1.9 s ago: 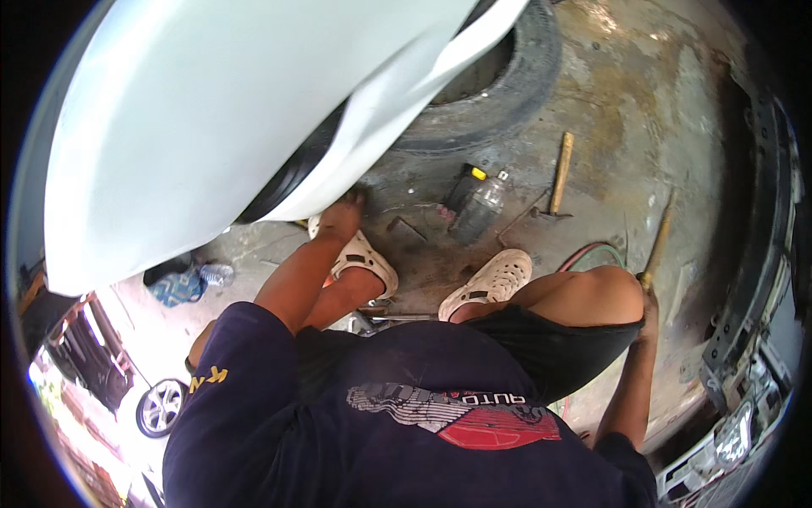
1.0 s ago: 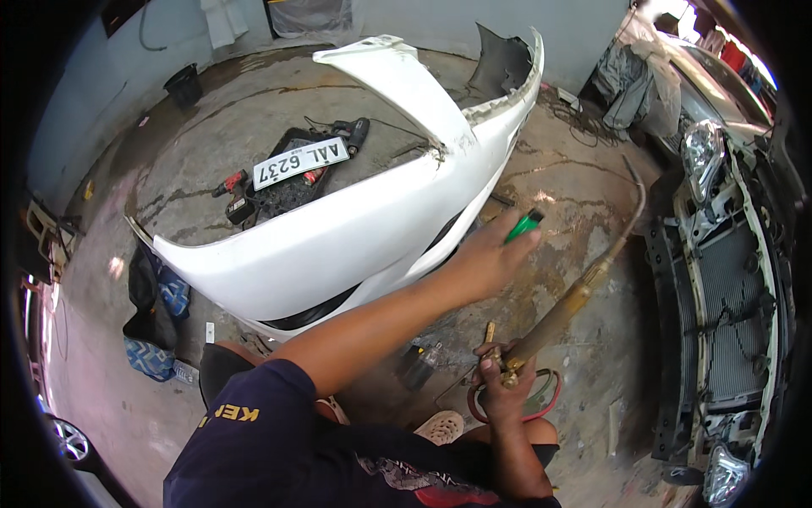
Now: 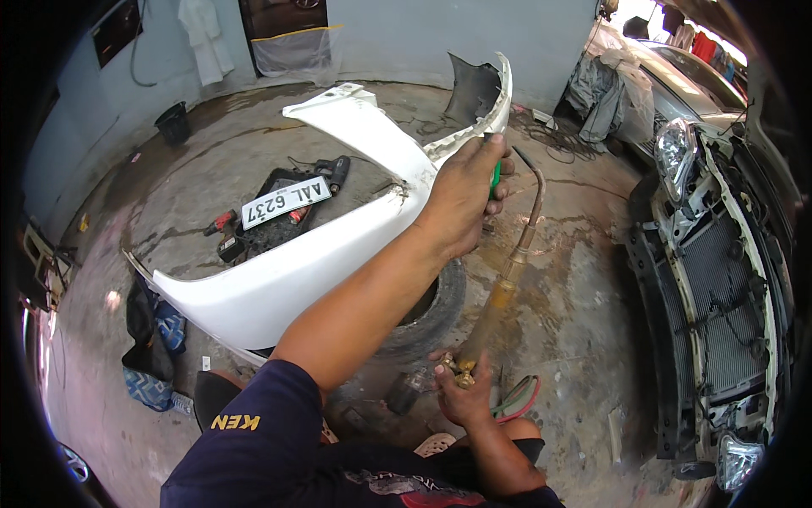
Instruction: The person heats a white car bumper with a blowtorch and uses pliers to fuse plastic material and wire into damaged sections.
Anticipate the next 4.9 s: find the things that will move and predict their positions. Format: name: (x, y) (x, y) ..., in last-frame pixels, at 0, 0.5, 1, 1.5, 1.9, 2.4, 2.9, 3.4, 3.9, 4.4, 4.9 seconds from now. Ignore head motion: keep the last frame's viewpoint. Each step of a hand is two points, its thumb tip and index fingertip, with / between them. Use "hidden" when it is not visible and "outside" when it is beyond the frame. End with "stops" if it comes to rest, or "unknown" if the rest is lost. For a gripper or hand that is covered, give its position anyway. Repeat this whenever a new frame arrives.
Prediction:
brass blowtorch with hoses: (502, 295) (515, 301) (559, 287) (566, 277) (587, 300) (559, 287) (524, 273) (464, 335) (441, 369) (449, 357) (432, 358)
green lighter: (495, 175) (509, 216) (534, 284) (540, 283) (540, 288) (541, 293) (512, 280) (440, 336) (414, 376) (409, 366) (403, 355)
left hand: (487, 128)/(506, 155) (514, 173)/(522, 211) (561, 313)/(546, 296) (563, 303)/(554, 289) (475, 285)/(473, 291) (560, 322)/(547, 289) (543, 295)/(530, 282) (469, 355)/(471, 330) (441, 390)/(439, 367) (442, 378)/(457, 361) (426, 383)/(431, 356)
right hand: (437, 364)/(457, 351) (448, 367)/(466, 350) (474, 360)/(496, 337) (484, 363)/(514, 332) (554, 361)/(553, 358) (456, 358)/(473, 359) (431, 357)/(447, 339) (470, 328)/(479, 317) (490, 323)/(501, 319) (547, 309)/(561, 289) (534, 312)/(540, 292)

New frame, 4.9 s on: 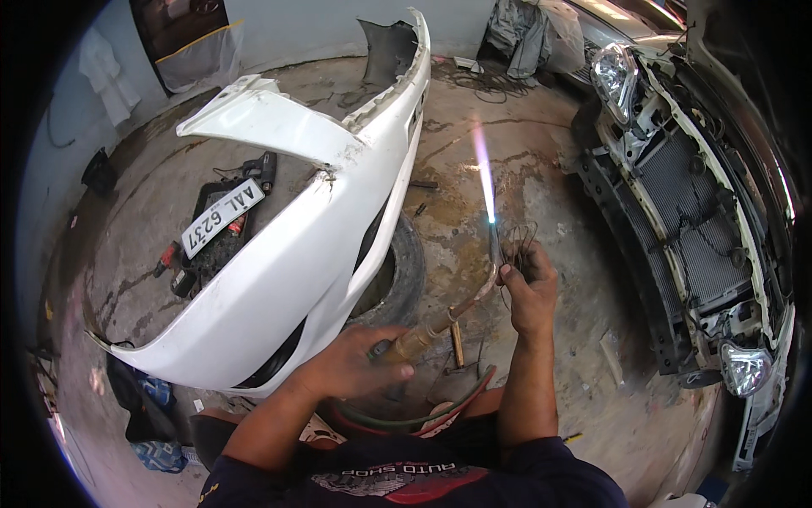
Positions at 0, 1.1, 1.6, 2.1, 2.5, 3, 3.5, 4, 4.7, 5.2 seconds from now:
brass blowtorch with hoses: (410, 344) (406, 340) (404, 337) (402, 337) (402, 338) (138, 313) (130, 296) stops
green lighter: (378, 349) (374, 347) (373, 344) (374, 343) (369, 346) (135, 345) (127, 329) stops
looped metal wire: (515, 251) (518, 257) (517, 258) (516, 254) (515, 250) (369, 242) (378, 217) (377, 215) (380, 217) (384, 216)
left hand: (411, 374)/(408, 340) (406, 371)/(412, 337) (406, 369)/(414, 335) (406, 368)/(416, 335) (404, 369)/(411, 331) (151, 341)/(167, 276) (136, 293)/(150, 276) (141, 290)/(154, 274) stops
right hand: (503, 268)/(505, 245) (505, 270)/(506, 256) (506, 270)/(506, 256) (504, 273)/(504, 256) (504, 270)/(507, 239) (382, 274)/(371, 246) (392, 222)/(375, 213) (387, 217)/(368, 205) stops

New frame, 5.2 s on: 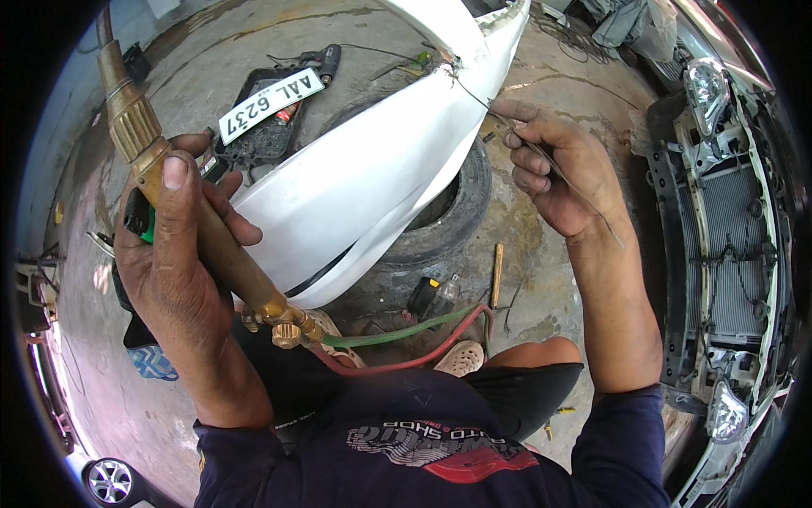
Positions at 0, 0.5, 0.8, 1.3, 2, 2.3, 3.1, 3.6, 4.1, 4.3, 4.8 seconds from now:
brass blowtorch with hoses: (154, 168) (159, 164) (157, 162) (152, 166) (153, 169) (150, 169) (249, 202) (366, 241) (365, 241) (358, 240) (345, 231)
green lighter: (141, 217) (144, 216) (145, 217) (138, 219) (142, 221) (138, 217) (222, 258) (321, 272) (325, 265) (318, 264) (303, 268)
looped metal wire: (518, 132) (521, 96) (530, 75) (523, 71) (520, 90) (528, 101) (580, 90) (532, 53) (506, 34) (499, 28) (488, 43)
left hand: (180, 159)/(201, 145) (179, 155)/(201, 143) (180, 152)/(200, 141) (172, 152)/(194, 142) (176, 157)/(204, 145) (174, 154)/(200, 142) (297, 251)/(297, 182) (407, 282)/(400, 230) (405, 280)/(395, 232) (401, 276)/(390, 230) (380, 270)/(372, 223)
right hand: (525, 130)/(494, 111) (528, 97)/(497, 85) (536, 76)/(504, 65) (501, 56)/(482, 59) (504, 82)/(479, 74) (516, 91)/(487, 84) (566, 134)/(586, 60) (521, 100)/(514, 60) (494, 82)/(484, 40) (488, 76)/(476, 37) (484, 94)/(473, 49)

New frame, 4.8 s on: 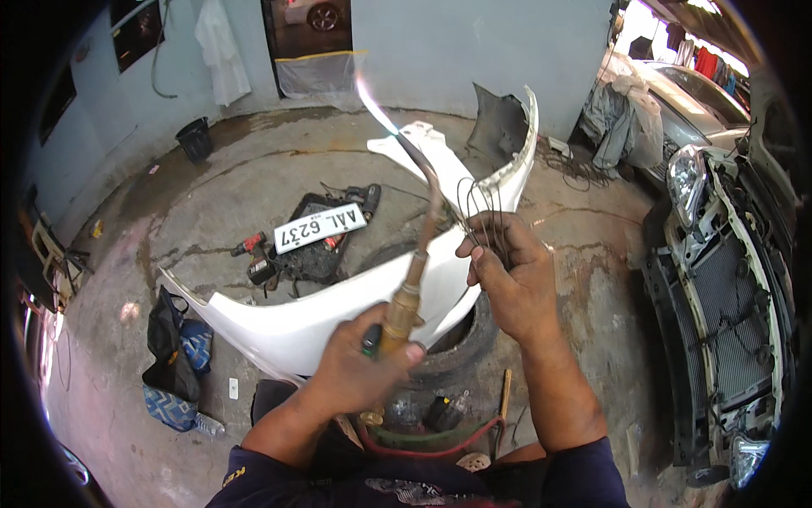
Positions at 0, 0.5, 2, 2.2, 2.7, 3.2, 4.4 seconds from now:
brass blowtorch with hoses: (398, 324) (309, 267) (302, 271) (303, 271) (300, 270) (297, 272) (289, 265)
green lighter: (370, 342) (294, 289) (288, 292) (289, 292) (284, 293) (283, 293) (276, 287)
looped metal wire: (482, 218) (477, 275) (471, 268) (472, 269) (469, 269) (464, 266) (473, 275)
left hand: (418, 346)/(413, 322) (339, 267)/(331, 264) (332, 271)/(325, 265) (333, 272)/(325, 266) (326, 275)/(322, 266) (327, 272)/(318, 266) (313, 269)/(307, 259)
right hand: (479, 250)/(474, 222) (474, 295)/(484, 262) (465, 285)/(473, 262) (465, 285)/(474, 262) (459, 286)/(471, 263) (453, 282)/(466, 261) (466, 297)/(470, 275)

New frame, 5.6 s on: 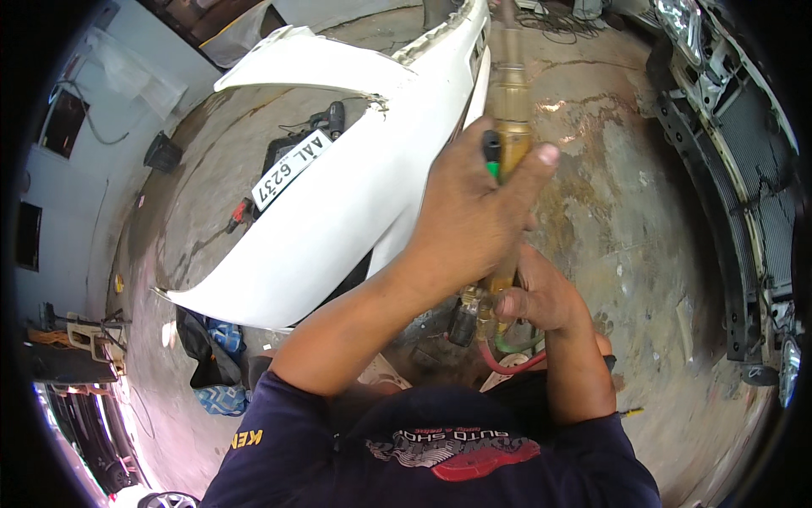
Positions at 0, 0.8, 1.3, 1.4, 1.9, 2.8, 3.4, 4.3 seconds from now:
brass blowtorch with hoses: (513, 146) (306, 178) (182, 319) (178, 322) (229, 279) (317, 268) (307, 267) (306, 271)
green lighter: (491, 155) (271, 196) (244, 258) (240, 269) (226, 313) (270, 303) (293, 298) hidden
looped metal wire: hidden hidden (513, 220) (520, 215) (555, 191) (332, 126) (311, 129) (315, 142)
left hand: (560, 147)/(529, 157) (315, 178)/(342, 135) (184, 328)/(193, 284) (178, 337)/(184, 294) (251, 317)/(256, 269) (343, 296)/(345, 267) (330, 296)/(335, 267) (332, 302)/(332, 269)
right hand: (499, 310)/(465, 230) (566, 221)/(573, 224) (500, 233)/(507, 230) (504, 238)/(509, 236) (551, 188)/(551, 181) (351, 151)/(324, 122) (327, 157)/(295, 129) (331, 167)/(296, 137)

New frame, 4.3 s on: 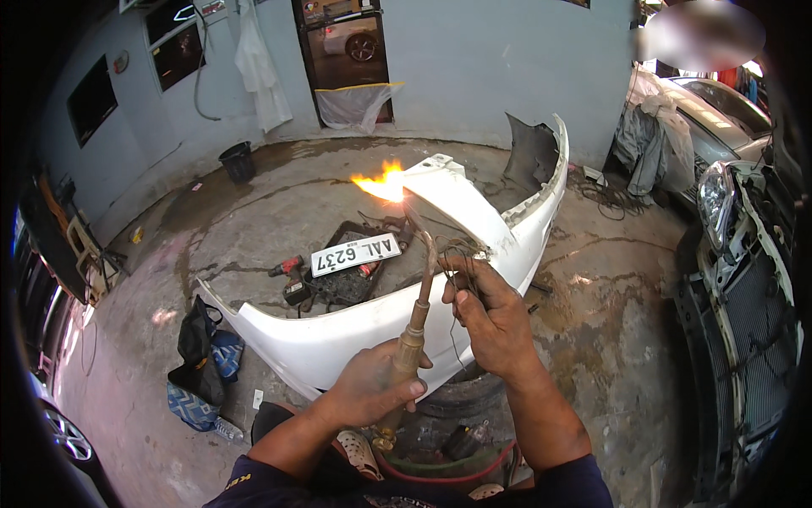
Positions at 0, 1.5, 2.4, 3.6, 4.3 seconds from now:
brass blowtorch with hoses: (406, 358) (321, 300) stops
looped metal wire: (461, 273) (503, 291) stops
left hand: (422, 388)/(425, 365) (341, 307)/(341, 299) (326, 306)/(331, 296) (333, 308)/(335, 296) (337, 310)/(336, 298)
right hand: (464, 295)/(449, 262) (503, 320)/(499, 298) (506, 320)/(501, 298) stops

